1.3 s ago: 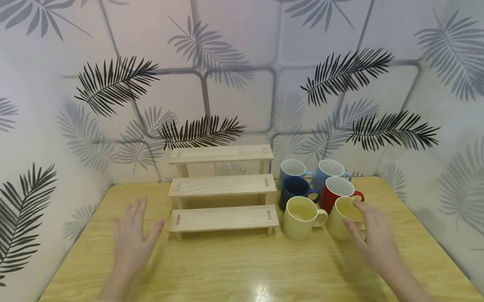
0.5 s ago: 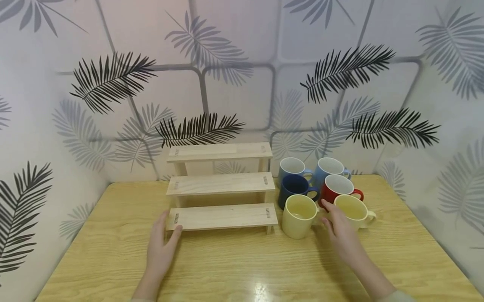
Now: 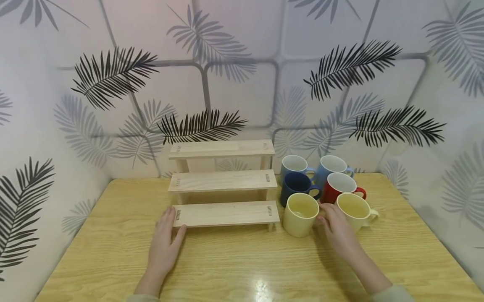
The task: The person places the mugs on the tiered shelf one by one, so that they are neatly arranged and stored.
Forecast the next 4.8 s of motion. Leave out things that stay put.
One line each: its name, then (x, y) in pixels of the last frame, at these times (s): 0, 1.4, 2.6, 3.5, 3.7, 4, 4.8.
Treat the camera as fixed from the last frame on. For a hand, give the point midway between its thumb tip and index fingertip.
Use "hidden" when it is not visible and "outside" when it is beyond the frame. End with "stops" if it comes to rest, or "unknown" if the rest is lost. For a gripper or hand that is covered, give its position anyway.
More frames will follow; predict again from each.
pale yellow mug: (301, 215) (300, 217) (298, 207) (254, 170) (240, 162) (221, 148) (190, 134)
right hand: (313, 206) (313, 211) (312, 199) (270, 161) (256, 151) (238, 137) (203, 122)

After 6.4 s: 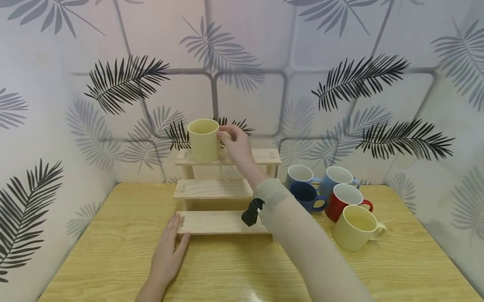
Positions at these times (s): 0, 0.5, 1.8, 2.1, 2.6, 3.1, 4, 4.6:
pale yellow mug: (355, 227) (355, 227) (355, 227) (355, 227) (355, 227) (357, 227) (349, 220) (315, 183)
right hand: (222, 132) (244, 145) (349, 208) (368, 213) (370, 217) (367, 216) (360, 211) (329, 175)

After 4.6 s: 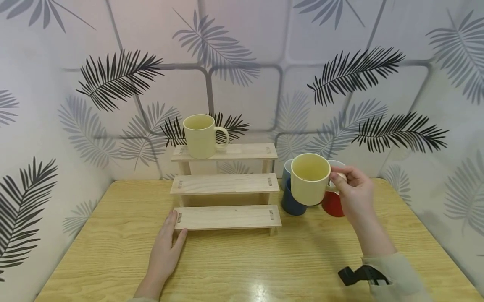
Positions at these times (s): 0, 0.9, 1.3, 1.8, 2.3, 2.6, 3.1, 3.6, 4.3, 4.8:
pale yellow mug: (310, 179) (263, 140) (253, 135) (246, 134) (250, 134) stops
right hand: (325, 170) (276, 131) (265, 126) (259, 125) (263, 126) (265, 128) (266, 128) (276, 135) (299, 172) (311, 185)

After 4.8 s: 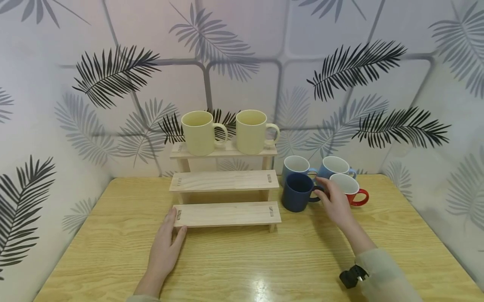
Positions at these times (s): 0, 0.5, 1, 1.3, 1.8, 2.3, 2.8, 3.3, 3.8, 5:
dark blue mug: (297, 192) (297, 192) (300, 194) (299, 195) (300, 194) (301, 195) (306, 190) (290, 182) (252, 175) (200, 171)
right hand: (311, 182) (310, 185) (310, 191) (310, 192) (309, 192) (312, 188) (317, 182) (306, 174) (270, 165) (215, 161)

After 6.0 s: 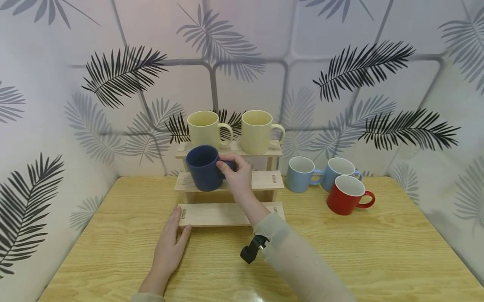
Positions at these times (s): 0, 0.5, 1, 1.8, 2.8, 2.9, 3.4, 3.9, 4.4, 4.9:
right hand: (221, 159) (224, 162) (225, 163) (263, 184) (323, 192) (329, 192) (353, 187) (356, 185) (356, 188) (354, 190)

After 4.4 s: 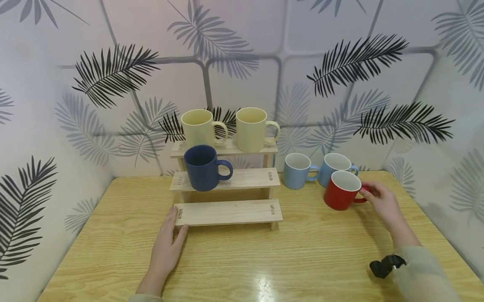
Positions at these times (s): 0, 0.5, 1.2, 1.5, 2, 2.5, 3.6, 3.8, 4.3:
red mug with white interior: (343, 190) (341, 191) (330, 192) (318, 185) (296, 176) (269, 169) (253, 164) stops
right hand: (352, 183) (350, 185) (337, 183) (328, 176) (310, 169) (283, 161) (268, 156) (269, 157) (272, 160)

